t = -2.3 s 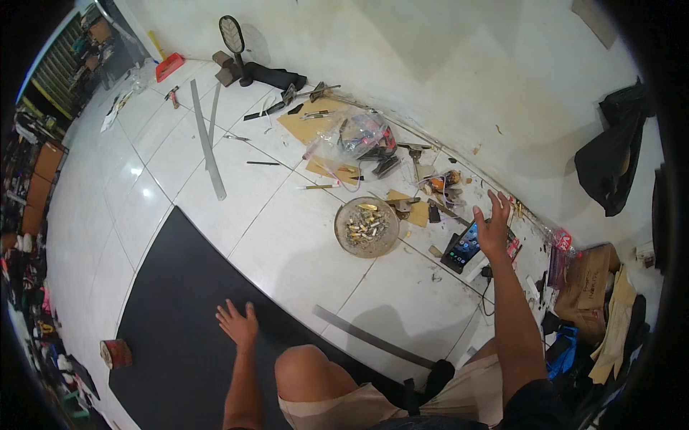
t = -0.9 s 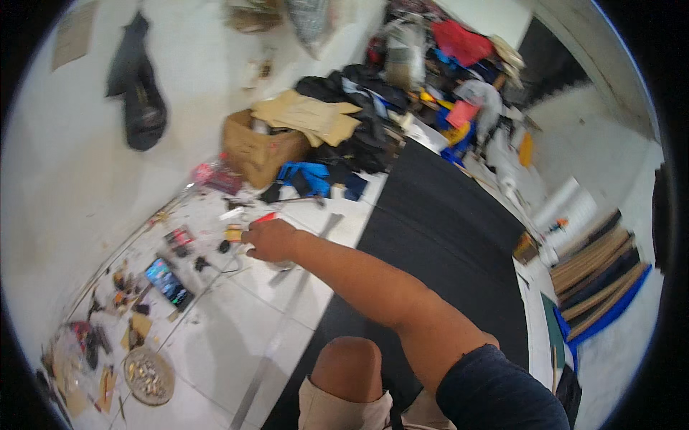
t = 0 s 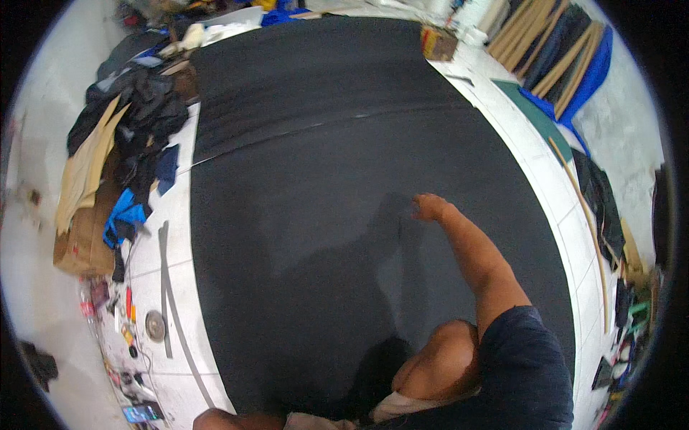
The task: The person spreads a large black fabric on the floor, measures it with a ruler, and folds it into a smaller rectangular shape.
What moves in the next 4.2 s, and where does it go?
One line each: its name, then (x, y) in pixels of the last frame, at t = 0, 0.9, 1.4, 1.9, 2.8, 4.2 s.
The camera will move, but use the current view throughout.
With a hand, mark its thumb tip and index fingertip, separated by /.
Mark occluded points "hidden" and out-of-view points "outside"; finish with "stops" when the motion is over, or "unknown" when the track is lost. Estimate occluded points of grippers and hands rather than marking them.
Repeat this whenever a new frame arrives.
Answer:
large black fabric sheet with a glossy side: (318, 73) (318, 73) (342, 70) (352, 71) (360, 50) (387, 113)
left hand: (218, 422)/(205, 422) (264, 207)/(260, 204) (321, 134)/(322, 123) (323, 129)/(326, 123) (331, 77)/(331, 70) (260, 267)/(257, 273)
right hand: (413, 219)/(412, 200) (412, 231)/(421, 199) (403, 230)/(420, 200) (403, 232)/(418, 203) (417, 113)/(431, 86) (472, 234)/(468, 222)

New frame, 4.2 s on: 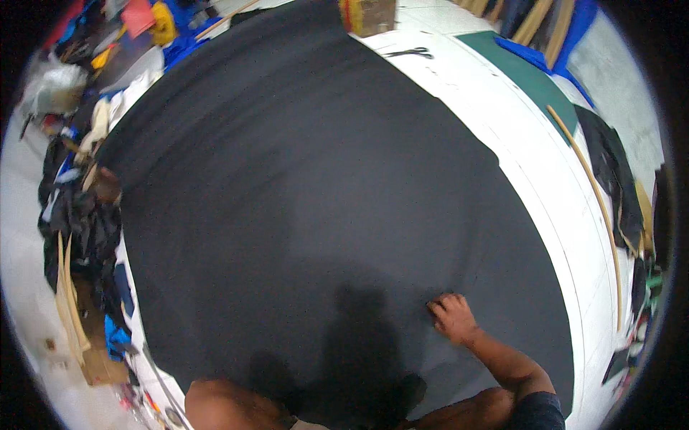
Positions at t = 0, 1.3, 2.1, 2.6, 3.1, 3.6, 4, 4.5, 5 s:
large black fabric sheet with a glossy side: (291, 177) (213, 389) (341, 373) (385, 402) (391, 396) outside (362, 389) (374, 325) (370, 318)
left hand: (221, 376)/(221, 378) (223, 428)/outside outside outside outside outside (313, 396)/(285, 385) (309, 379)/(285, 368) (242, 392)/(249, 392)
right hand: (439, 321)/(433, 306) (491, 322)/(495, 315) (507, 385)/(505, 379) (533, 362)/(534, 353) (551, 353)/(555, 343) (601, 242)/(601, 225) (461, 320)/(471, 288) (444, 302)/(447, 272) (492, 272)/(486, 276)

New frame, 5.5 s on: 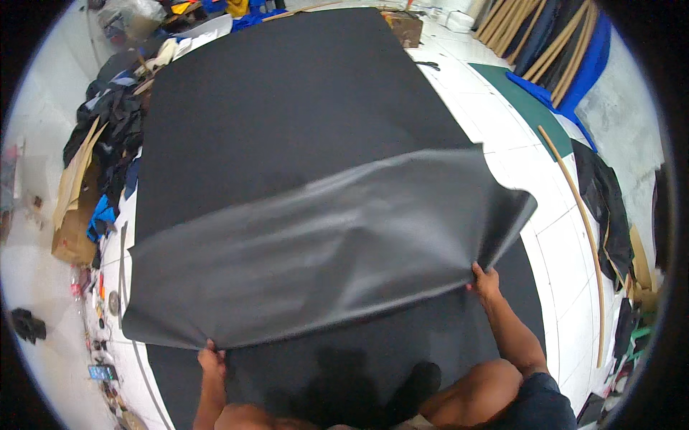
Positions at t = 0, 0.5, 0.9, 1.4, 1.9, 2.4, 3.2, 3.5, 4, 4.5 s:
large black fabric sheet with a glossy side: (301, 188) (314, 216) (314, 218) (314, 210) (330, 200) (336, 177) (329, 166) (318, 177) (276, 184) (257, 176)
left hand: (209, 341)/(211, 340) (238, 375)/(237, 374) (228, 357)/(226, 359) (242, 311)/(230, 294) (298, 246)/(298, 241) (286, 193)/(283, 189) (279, 206)/(276, 187) (250, 330)/(233, 312) (244, 318)/(222, 308) (201, 333)/(206, 333)
right hand: (475, 264)/(475, 265) (487, 354)/(486, 353) (482, 342)/(480, 343) (477, 332)/(477, 340) (490, 325)/(488, 335) (512, 284)/(520, 292) (528, 259)/(526, 264) (526, 256)/(534, 253) (467, 283)/(462, 288) (467, 270)/(464, 275)

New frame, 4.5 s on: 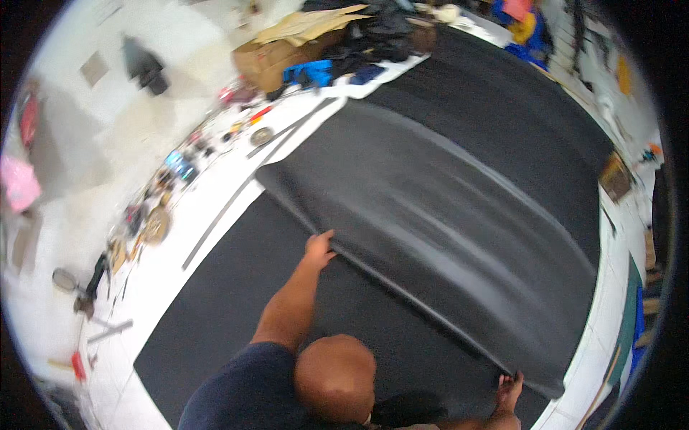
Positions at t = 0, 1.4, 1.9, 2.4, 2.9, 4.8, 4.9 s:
large black fabric sheet with a glossy side: (458, 172) (474, 240) (440, 211) (461, 214) stops
long metal ruler: (245, 183) (245, 183) (245, 183) (245, 183) (257, 169) (294, 119) (309, 122)
left hand: (329, 233)/(327, 235) (276, 289)/(283, 292) (275, 283)/(275, 283) (212, 254)/(203, 243) (199, 257)/(199, 250) (210, 191)/(189, 196) (219, 190)/(198, 193)
right hand: (519, 372)/(513, 374) (460, 419)/(463, 423) (476, 411)/(482, 414) (516, 426)/(527, 423) (533, 423)/(540, 418) (544, 383)/(558, 371) (548, 377)/(565, 363)

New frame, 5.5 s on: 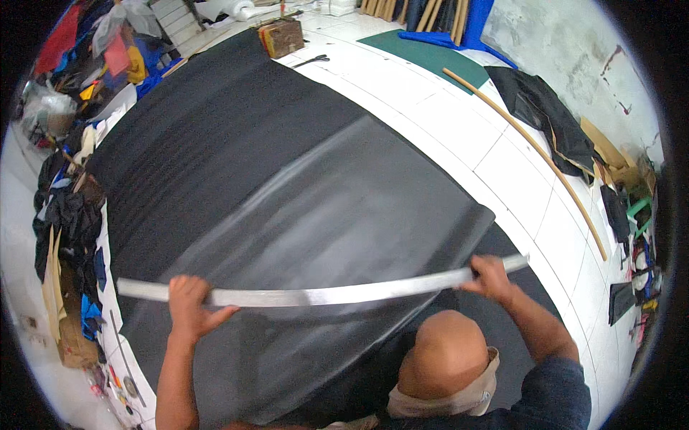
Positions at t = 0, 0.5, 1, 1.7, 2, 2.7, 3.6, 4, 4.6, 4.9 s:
large black fabric sheet with a glossy side: (253, 210) (253, 210) (253, 210) (253, 210) (253, 210) (253, 210) (253, 210) (253, 210) (253, 210) (310, 197)
long metal ruler: (321, 297) (432, 234) (431, 218) (446, 226) (453, 233) (462, 244) (447, 240) stops
left hand: (236, 307)/(207, 291) (300, 262)/(272, 240) (293, 257)/(269, 232) (277, 254)/(261, 229) (274, 253)/(258, 230) (312, 261)/(291, 239) (297, 247)/(278, 227) (303, 248)/(287, 228) (404, 318)/(399, 291) (403, 318)/(395, 290)
right hand: (459, 289)/(476, 273) (481, 322)/(497, 324) (475, 300)/(490, 302) (472, 291)/(484, 293) (471, 289)/(482, 292) (471, 287)/(481, 290) (462, 281)/(470, 270) stops

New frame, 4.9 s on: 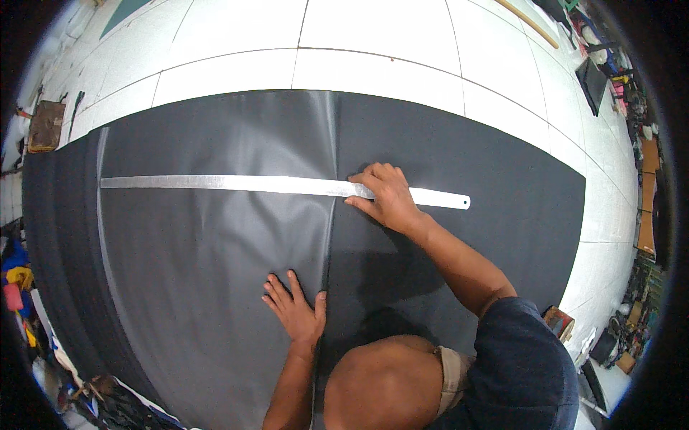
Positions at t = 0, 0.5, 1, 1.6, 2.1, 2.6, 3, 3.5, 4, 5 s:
large black fabric sheet with a glossy side: (145, 263) (139, 262) (137, 266) (137, 266) (137, 266) (137, 266) (137, 266) (129, 272) (120, 280) (120, 280)
long metal ruler: (276, 185) (268, 184) (262, 185) (261, 185) (254, 184) (251, 185) (251, 185) (247, 185) (238, 184) (358, 33)
left hand: (321, 292)/(287, 273) (304, 291)/(271, 272) unknown
right hand: (353, 202)/(355, 181) (335, 199)/(337, 180) (334, 201)/(334, 177) (337, 201)/(338, 178) (338, 201)/(340, 177) (339, 202)/(341, 178) (339, 202)/(341, 178) (326, 200)/(328, 177) (329, 197)/(334, 177) (414, 90)/(423, 75)

